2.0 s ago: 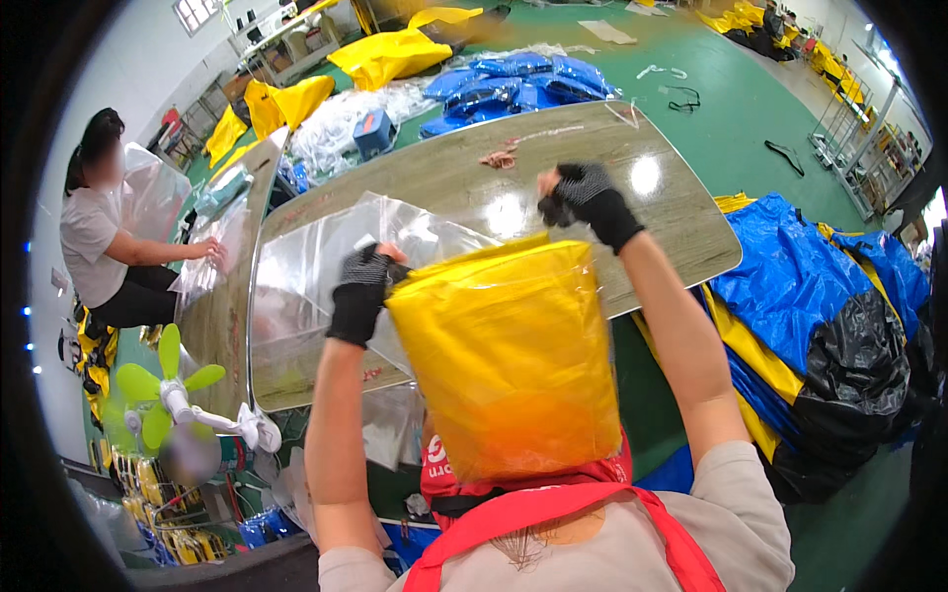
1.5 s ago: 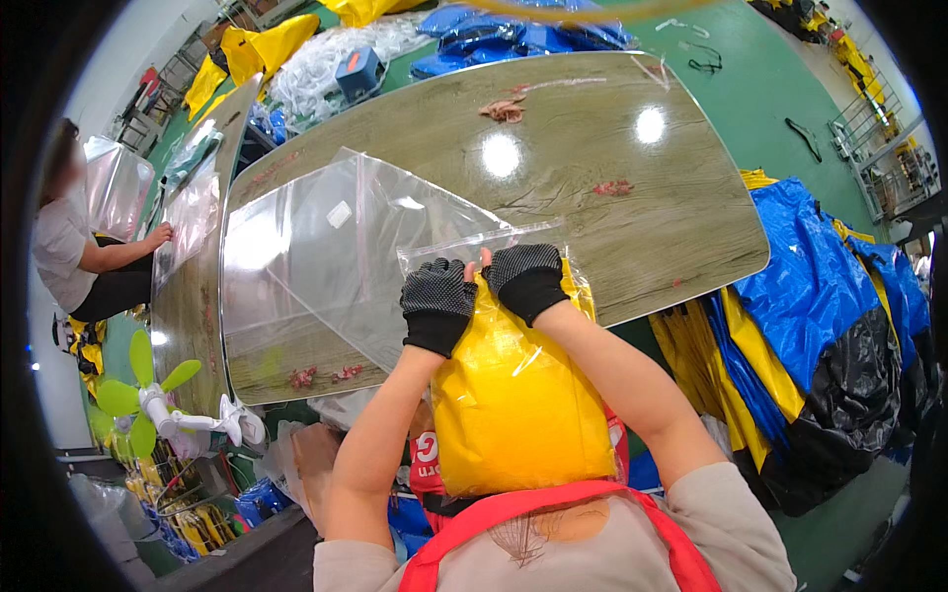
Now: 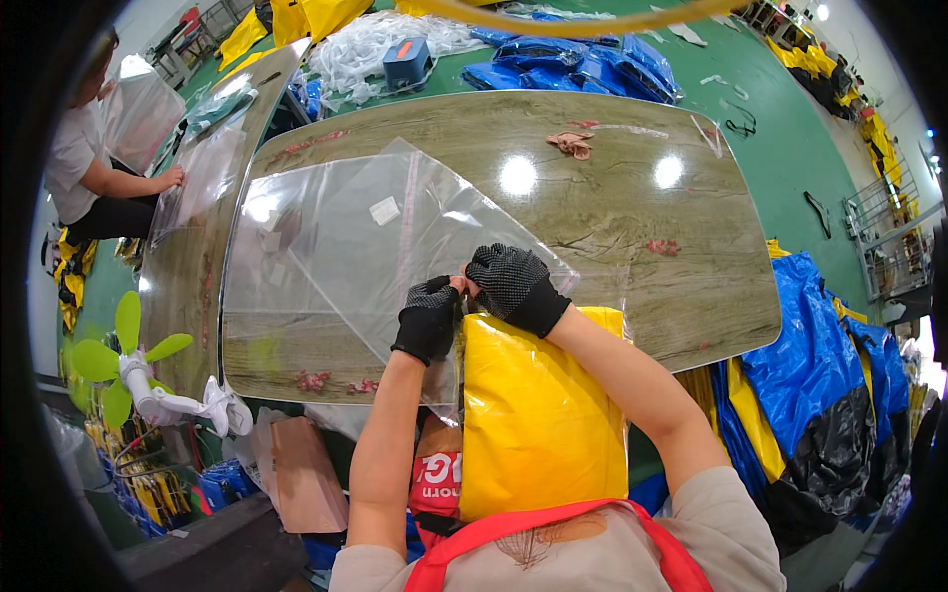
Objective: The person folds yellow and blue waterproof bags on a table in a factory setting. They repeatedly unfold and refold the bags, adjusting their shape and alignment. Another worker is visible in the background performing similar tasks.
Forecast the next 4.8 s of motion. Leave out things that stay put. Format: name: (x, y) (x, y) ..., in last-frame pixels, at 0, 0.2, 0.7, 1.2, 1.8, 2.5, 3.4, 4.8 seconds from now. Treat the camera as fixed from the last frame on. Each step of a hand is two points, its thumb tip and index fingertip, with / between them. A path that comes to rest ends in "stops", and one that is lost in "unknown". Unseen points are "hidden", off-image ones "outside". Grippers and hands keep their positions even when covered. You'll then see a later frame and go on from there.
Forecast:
folded yellow bag in clear sleeve: (542, 411) (542, 412) (536, 396) (551, 395) (577, 387) (593, 400) (579, 296) (621, 70)
blue and black waterproof bag: (807, 370) (807, 370) (807, 370) (807, 370) (807, 370) (807, 370) (820, 390) (545, 277)
left hand: (461, 282)/(470, 285) (459, 282)/(467, 281) (423, 278)/(433, 274) (431, 258)/(424, 238) (466, 250)/(479, 253) (404, 307)/(431, 293) (535, 188)/(506, 128) (242, 258)/(233, 243)
right hand: (474, 287)/(476, 281) (472, 289)/(477, 280) (804, 177)/(797, 176) (657, 250)/(632, 251) (694, 262)/(671, 256) (686, 363)/(686, 362) (774, 335)/(777, 326) (696, 265)/(701, 257)

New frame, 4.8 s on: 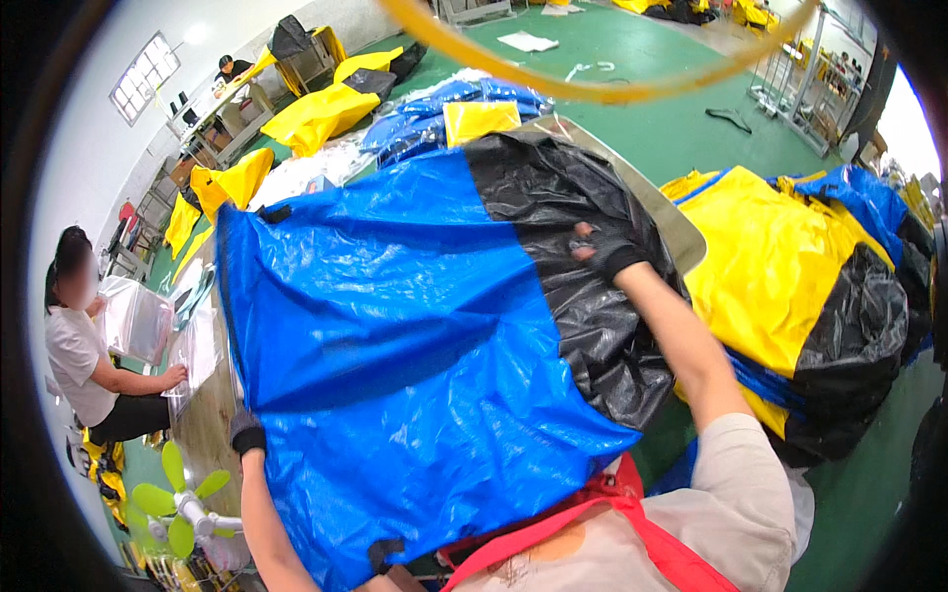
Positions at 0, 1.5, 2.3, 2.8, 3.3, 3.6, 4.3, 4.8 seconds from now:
blue and black waterproof bag: (437, 326) (457, 298) (441, 267) (460, 346) (414, 388) (453, 362) (478, 320) (510, 354)
left hand: (248, 405)/(239, 397) (409, 338)/(397, 308) (465, 309)/(459, 280) (364, 477)/(339, 455) (252, 516)/(282, 502) (289, 449)/(257, 439) (454, 350)/(428, 310) (538, 323)/(514, 270)
right hand: (573, 248)/(580, 239) (610, 213)/(607, 188) (489, 126)/(485, 122) (604, 352)/(560, 321) (596, 353)/(558, 340) (592, 351)/(552, 340) (544, 298)/(524, 268) (581, 204)/(583, 177)

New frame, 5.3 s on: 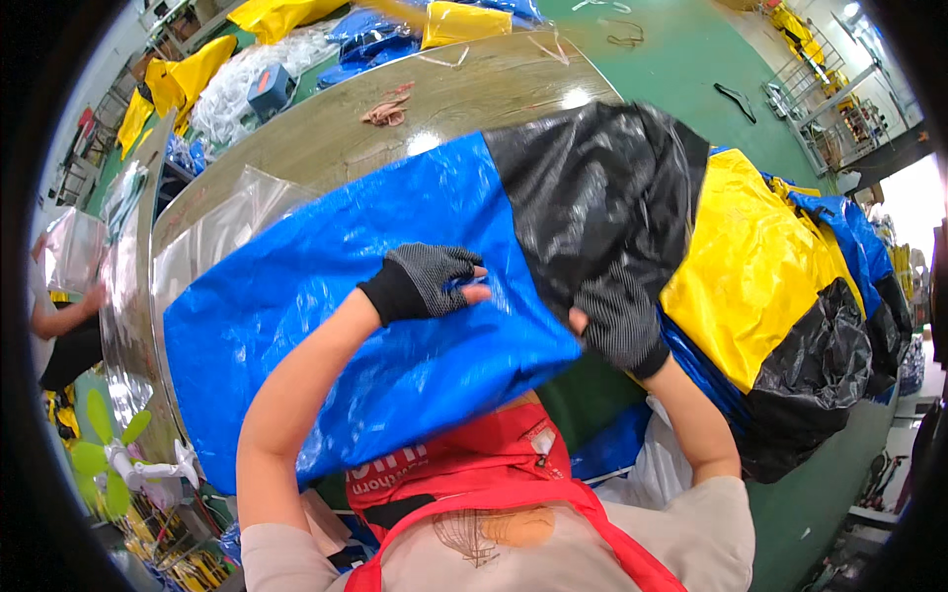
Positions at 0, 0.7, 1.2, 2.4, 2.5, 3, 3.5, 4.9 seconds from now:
blue and black waterproof bag: (452, 303) (397, 328) (343, 331) (374, 330) (406, 328) (360, 328) (418, 318) (446, 289)
left hand: (477, 304)/(482, 267) (380, 342)/(398, 312) (189, 421)/(188, 412) (175, 391)/(163, 386) (308, 414)/(259, 352) (206, 351)/(197, 338) (185, 310)/(166, 306) (564, 281)/(554, 228)
right hand: (574, 322)/(573, 306) (538, 209)/(555, 209) (555, 201)/(570, 195) (542, 239)/(551, 225) (545, 238)/(552, 226) (538, 239)/(562, 225) (527, 245)/(534, 231) (651, 262)/(650, 240)

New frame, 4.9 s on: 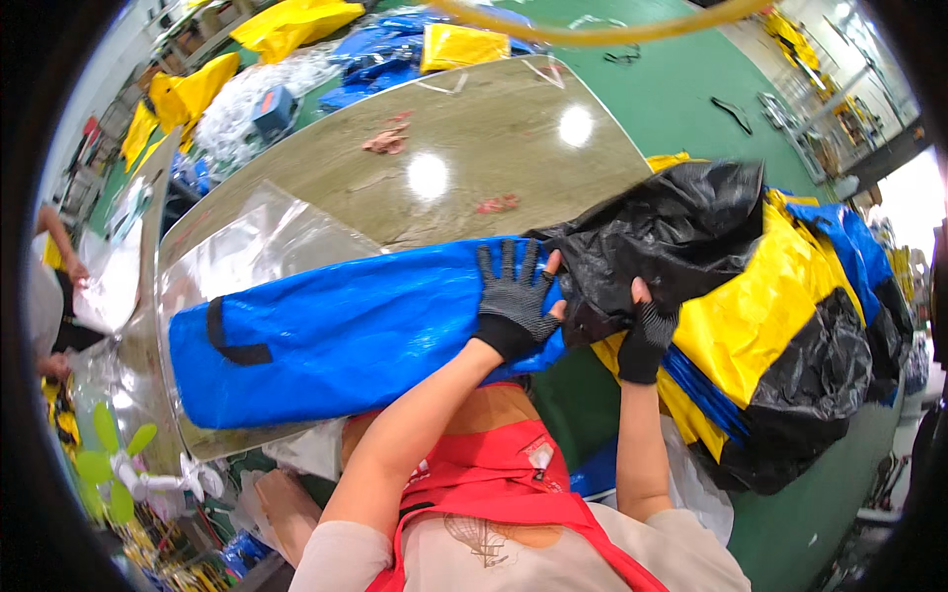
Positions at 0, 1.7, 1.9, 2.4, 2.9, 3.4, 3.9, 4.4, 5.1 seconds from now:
blue and black waterproof bag: (452, 311) (331, 353) (324, 351) (402, 321) (416, 316) (426, 340) (480, 327) (500, 341) (490, 365)
clear plastic sleeve: (289, 234) (289, 234) (289, 234) (289, 234) (289, 234) (289, 234) (289, 234) (289, 234) (329, 289)
left hand: (565, 304)/(556, 253) (204, 382)/(191, 384) (189, 395)/(205, 388) (491, 321)/(459, 275) (476, 340)/(488, 300) (470, 276)/(480, 242) (508, 364)/(512, 299) (395, 137)/(383, 132) (344, 335)/(348, 303)
right hand: (647, 286)/(648, 265) (311, 357)/(310, 314) (294, 351)/(293, 316) (337, 391)/(331, 358) (416, 371)/(436, 307) (486, 389)/(475, 366) (543, 359)/(534, 340) (561, 395)/(560, 374) (566, 404)/(563, 370)

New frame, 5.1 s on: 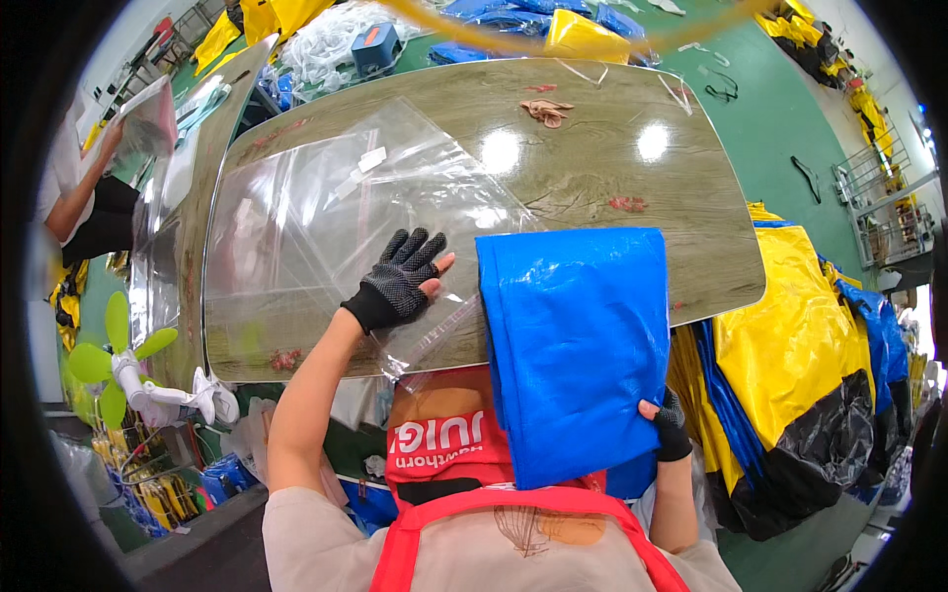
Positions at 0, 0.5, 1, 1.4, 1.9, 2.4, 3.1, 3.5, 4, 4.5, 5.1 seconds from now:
blue and black waterproof bag: (575, 352) (553, 367) (467, 394) (461, 393) (462, 390) (465, 391) (462, 389) (477, 390) (477, 390) (480, 393) (459, 396)
clear plastic sleeve: (422, 237) (426, 236) (431, 216) (443, 201) (457, 211) (458, 208) (456, 216) (457, 243) (454, 255) (473, 323) (447, 354)
left hand: (437, 287)/(449, 256) (419, 245)/(431, 236) (420, 337)/(426, 294) (415, 343)/(412, 297) (410, 347)/(396, 295) (411, 341)/(389, 297) (376, 314)/(381, 292) (419, 390)/(414, 360) (403, 372)/(413, 353) (429, 430)/(418, 385) (426, 470)/(411, 428)
right hand: (642, 405)/(638, 372) (625, 414)/(618, 383) (553, 267)/(564, 267) (537, 277)/(526, 260) (525, 292)/(526, 310) (553, 320)/(543, 318) (518, 302)/(529, 263) (540, 369)/(550, 351) (533, 351)/(529, 315) (540, 420)/(538, 379) (547, 478)/(526, 432)

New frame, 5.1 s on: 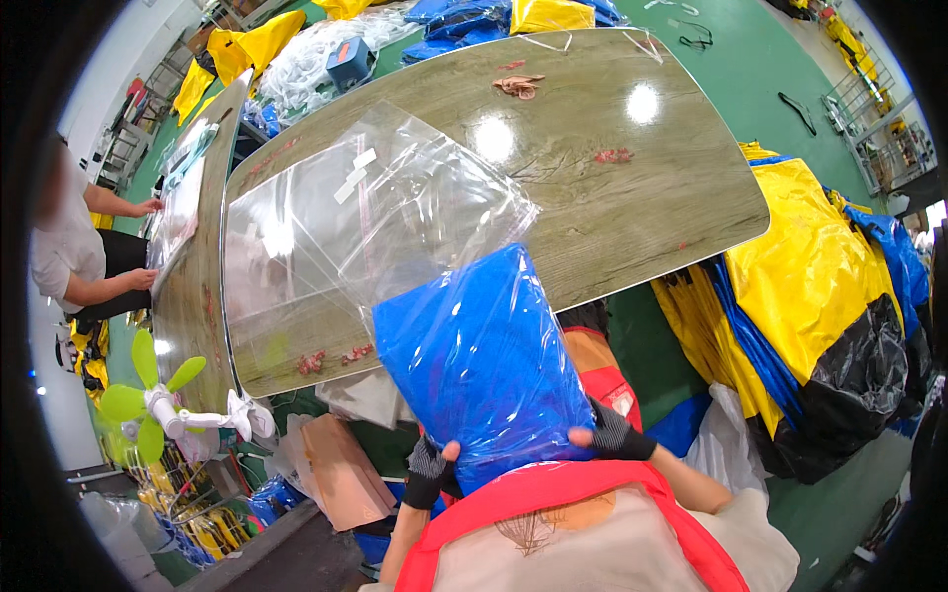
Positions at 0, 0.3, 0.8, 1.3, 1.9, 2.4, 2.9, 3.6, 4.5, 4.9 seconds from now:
blue and black waterproof bag: (481, 367) (478, 285) (514, 277) (523, 133) (611, 238) (622, 399) (522, 324) (523, 308) (537, 263) (555, 310)
clear plastic sleeve: (462, 326) (474, 281) (514, 277) (523, 133) (613, 230) (616, 326) (514, 308) (520, 290) (538, 260) (555, 310)
left hand: (461, 447)/(442, 410) (477, 398)/(460, 359) (530, 361)/(519, 234) (494, 252)/(489, 226) (526, 249)/(456, 133) unknown
right hand: (577, 432)/(551, 392) (627, 362)/(594, 296) (578, 324)/(583, 270) (664, 222)/(646, 197) (760, 181)/(796, 114) (871, 106)/(843, 56) (534, 157)/(533, 156) (437, 193)/(434, 185) (661, 146)/(616, 155) (657, 275)/(638, 243)

